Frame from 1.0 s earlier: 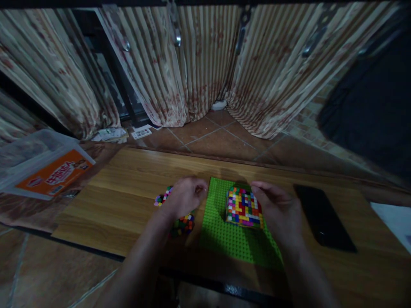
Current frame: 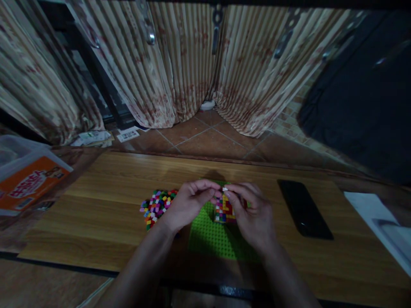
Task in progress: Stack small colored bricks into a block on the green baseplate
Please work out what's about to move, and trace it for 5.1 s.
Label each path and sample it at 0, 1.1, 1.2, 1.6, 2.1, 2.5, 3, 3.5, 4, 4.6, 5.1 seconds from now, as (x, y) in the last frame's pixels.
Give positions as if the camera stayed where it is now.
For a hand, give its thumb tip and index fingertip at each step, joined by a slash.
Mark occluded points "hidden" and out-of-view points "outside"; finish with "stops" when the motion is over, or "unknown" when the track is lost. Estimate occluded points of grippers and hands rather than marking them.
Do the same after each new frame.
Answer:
small orange brick: hidden hidden hidden hidden hidden hidden hidden (194, 208) (245, 191) hidden hidden
left hand: (218, 191)/(222, 190) (217, 199)/(222, 186) (215, 198)/(220, 184) (168, 177)/(171, 169) (157, 198)/(162, 186) (166, 201)/(169, 189) (164, 192)/(168, 184) (171, 188)/(175, 180) (188, 186)/(188, 177) (186, 182)/(185, 175) (183, 181)/(181, 174)
right hand: (229, 192)/(224, 189) (235, 190)/(229, 191) (235, 191)/(230, 192) (231, 196)/(229, 193) (174, 238)/(169, 245) (184, 216)/(178, 221) (181, 213)/(176, 214) (195, 210)/(195, 206) (249, 193)/(244, 186) (241, 192)/(232, 181) (238, 190)/(231, 182)

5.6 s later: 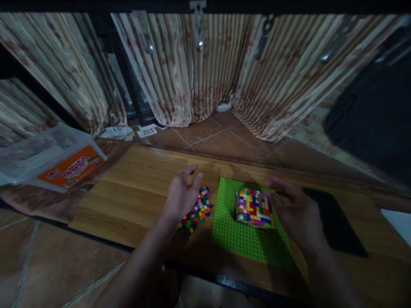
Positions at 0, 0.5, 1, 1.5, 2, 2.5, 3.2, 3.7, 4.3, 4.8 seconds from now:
small green brick: hidden hidden hidden hidden hidden hidden (215, 194) (214, 195) (249, 185) (270, 191)
left hand: (200, 174)/(198, 167) (187, 171)/(185, 164) (182, 171)/(182, 164) (182, 171)/(183, 164) (183, 172)/(184, 166) (183, 172)/(184, 166) (214, 198)/(216, 195) (211, 198)/(215, 201) (214, 196)/(214, 200) (219, 194)/(218, 197)
right hand: (266, 192)/(268, 179) (186, 236)/(179, 234) (192, 227)/(187, 230) (196, 223)/(190, 219) (193, 223)/(188, 220) (191, 223)/(187, 221) (216, 197)/(215, 193) (217, 199)/(211, 194) (250, 190)/(246, 186) (274, 194)/(270, 191)

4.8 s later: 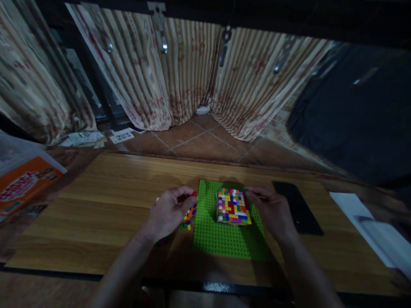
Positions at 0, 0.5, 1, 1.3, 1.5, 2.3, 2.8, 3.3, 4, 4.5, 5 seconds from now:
small red brick: (195, 194) (196, 193) (200, 195) (205, 197) (208, 199) (216, 202) (248, 189) (243, 191) (241, 191) hidden hidden
small lime green brick: hidden hidden hidden hidden hidden hidden (209, 195) (210, 195) (216, 196) (218, 196) (237, 196)
left hand: (197, 199)/(197, 202) (198, 198)/(197, 201) (204, 201)/(204, 204) (209, 203)/(207, 204) (213, 207)/(212, 207) (223, 209)/(220, 212) (213, 198)/(211, 197) (213, 198)/(212, 198) (214, 198)/(216, 196) (218, 199)/(219, 194) (224, 201)/(223, 199)
right hand: (248, 192)/(245, 190) (240, 192)/(238, 192) (240, 193)/(236, 192) (242, 192)/(239, 188) (231, 197)/(226, 192) (222, 206)/(214, 202) (251, 190)/(247, 190) (247, 191)/(241, 192) (245, 193)/(239, 191) (232, 201)/(227, 196) (243, 199)/(239, 200)

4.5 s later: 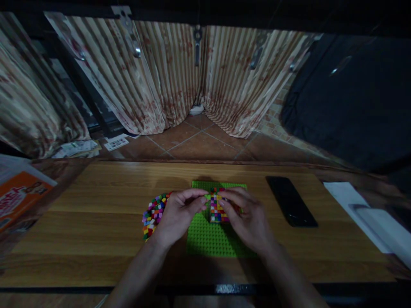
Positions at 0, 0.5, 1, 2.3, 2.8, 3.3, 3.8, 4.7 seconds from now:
small lime green brick: (208, 197) (226, 196) hidden hidden hidden hidden hidden hidden
left hand: (208, 200)/(209, 195) (213, 202)/(214, 199) (209, 201)/(209, 191) (206, 199)/(208, 192) (215, 204)/(214, 195) (217, 208)/(216, 197) (204, 201)/(205, 193) (144, 180)/(145, 176)
right hand: (221, 201)/(217, 197) (232, 199)/(229, 200) (241, 191)/(241, 196) (239, 189)/(235, 192) (237, 190)/(234, 191) (236, 190)/(232, 192) (235, 189)/(229, 190) (145, 263)/(142, 255)

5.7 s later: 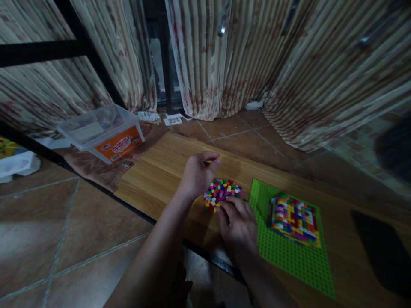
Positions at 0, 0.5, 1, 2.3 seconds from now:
small yellow brick: hidden (283, 194) (321, 208) hidden
left hand: (221, 161)/(223, 159) (230, 167)/(230, 166) (250, 175)/(246, 173) (250, 176)/(248, 175)
right hand: (221, 208)/(217, 204) (288, 199)/(285, 194) (327, 212)/(316, 206) (317, 204)/(310, 201)

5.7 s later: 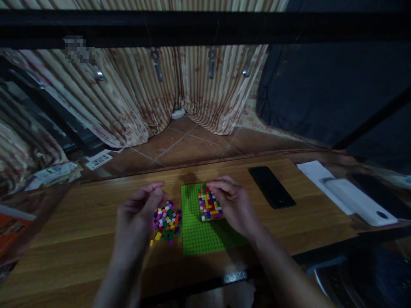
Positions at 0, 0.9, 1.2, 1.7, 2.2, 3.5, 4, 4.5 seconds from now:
left hand: (168, 191)/(165, 187) (214, 208)/(214, 194) (216, 209)/(215, 195) (218, 209)/(216, 194) (219, 210)/(216, 194) (149, 195)/(150, 185) (144, 198)/(146, 190) (159, 201)/(163, 194)
right hand: (214, 189)/(205, 189) (219, 192)/(209, 186) (219, 191)/(210, 183) (217, 184)/(217, 182) (214, 187)/(211, 189) (186, 226)/(181, 224) (173, 246)/(169, 246) (175, 225)/(169, 222)

